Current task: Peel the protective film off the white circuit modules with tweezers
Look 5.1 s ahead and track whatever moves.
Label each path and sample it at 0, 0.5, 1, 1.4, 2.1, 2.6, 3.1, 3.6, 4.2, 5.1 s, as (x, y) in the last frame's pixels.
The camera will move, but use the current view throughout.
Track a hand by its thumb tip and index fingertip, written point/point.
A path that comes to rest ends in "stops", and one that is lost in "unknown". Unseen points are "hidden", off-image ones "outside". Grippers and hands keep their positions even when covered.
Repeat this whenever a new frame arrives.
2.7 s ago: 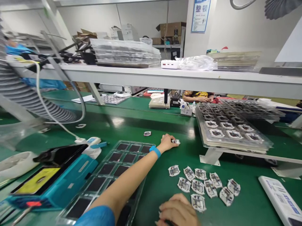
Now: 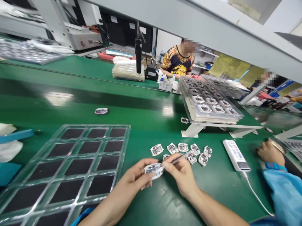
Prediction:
metal tweezers: (178, 159) (181, 160) (177, 177) (178, 161) (177, 166) (175, 166) (177, 161) stops
white circuit module: (154, 170) (156, 169) (154, 173) (155, 174) (156, 176) (153, 176) (153, 171) (155, 173) stops
left hand: (158, 170)/(158, 163) (161, 173)/(160, 162) (158, 169)/(159, 166) (156, 167)/(159, 167) (159, 166)/(159, 170) (157, 163)/(159, 170) (159, 170)/(157, 165) (159, 173)/(159, 167) (160, 173)/(161, 168) (162, 174)/(161, 167)
right hand: (164, 164)/(165, 165) (166, 162)/(167, 161) (158, 178)/(158, 177) (165, 164)/(166, 166) (164, 168)/(165, 167) (164, 169)/(165, 169) (167, 164)/(169, 163) stops

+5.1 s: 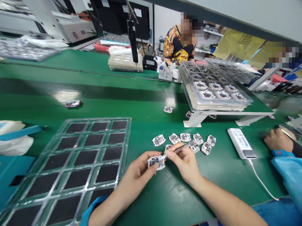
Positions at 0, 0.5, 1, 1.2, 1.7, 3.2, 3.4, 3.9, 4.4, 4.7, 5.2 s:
left hand: (163, 163)/(162, 157) (161, 163)/(162, 156) (160, 163)/(162, 157) (160, 163)/(162, 156) (160, 163)/(161, 156) (160, 161)/(161, 156) (160, 160)/(161, 157) (161, 159)/(161, 158) (161, 160)/(162, 157) (161, 158)/(161, 156) (154, 155)/(160, 154)

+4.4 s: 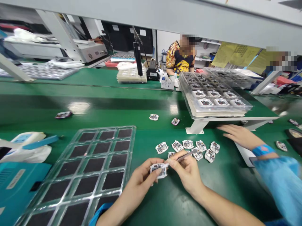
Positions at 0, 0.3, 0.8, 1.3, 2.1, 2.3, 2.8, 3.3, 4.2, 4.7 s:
left hand: (163, 168)/(165, 164) (163, 165)/(164, 164) (157, 162)/(163, 161) (159, 164)/(164, 163) (161, 169)/(165, 164) (162, 171)/(165, 164) (161, 171)/(165, 163) (161, 168)/(165, 164) (160, 166)/(164, 163) (158, 162)/(163, 165)

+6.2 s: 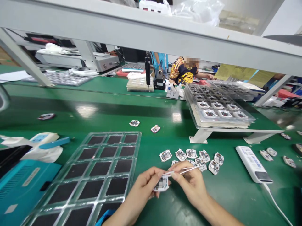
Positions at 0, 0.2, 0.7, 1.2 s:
metal tweezers: (182, 171) (182, 173) (184, 171) (186, 177)
left hand: (167, 171)/(167, 180) (167, 171)/(166, 181) (167, 175)/(169, 177) (167, 178)/(168, 173)

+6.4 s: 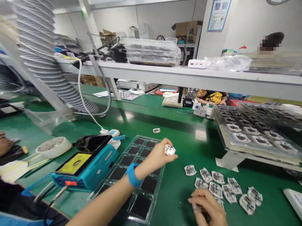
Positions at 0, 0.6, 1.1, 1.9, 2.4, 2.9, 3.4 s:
white circuit module: (170, 150) (189, 189) (192, 194) (192, 193) (192, 193) (193, 194) (193, 191)
left hand: (176, 157)/(173, 146) (192, 185)/(193, 182) (194, 195)/(196, 188) (193, 187)/(196, 188) (195, 187)/(196, 189) (196, 187)/(197, 188) (198, 194)/(196, 188)
right hand: (195, 204)/(188, 204) (206, 184)/(209, 185) (199, 193)/(202, 192) (203, 186)/(206, 189) (202, 187)/(203, 187) (202, 190)/(204, 191) (202, 186)/(205, 186)

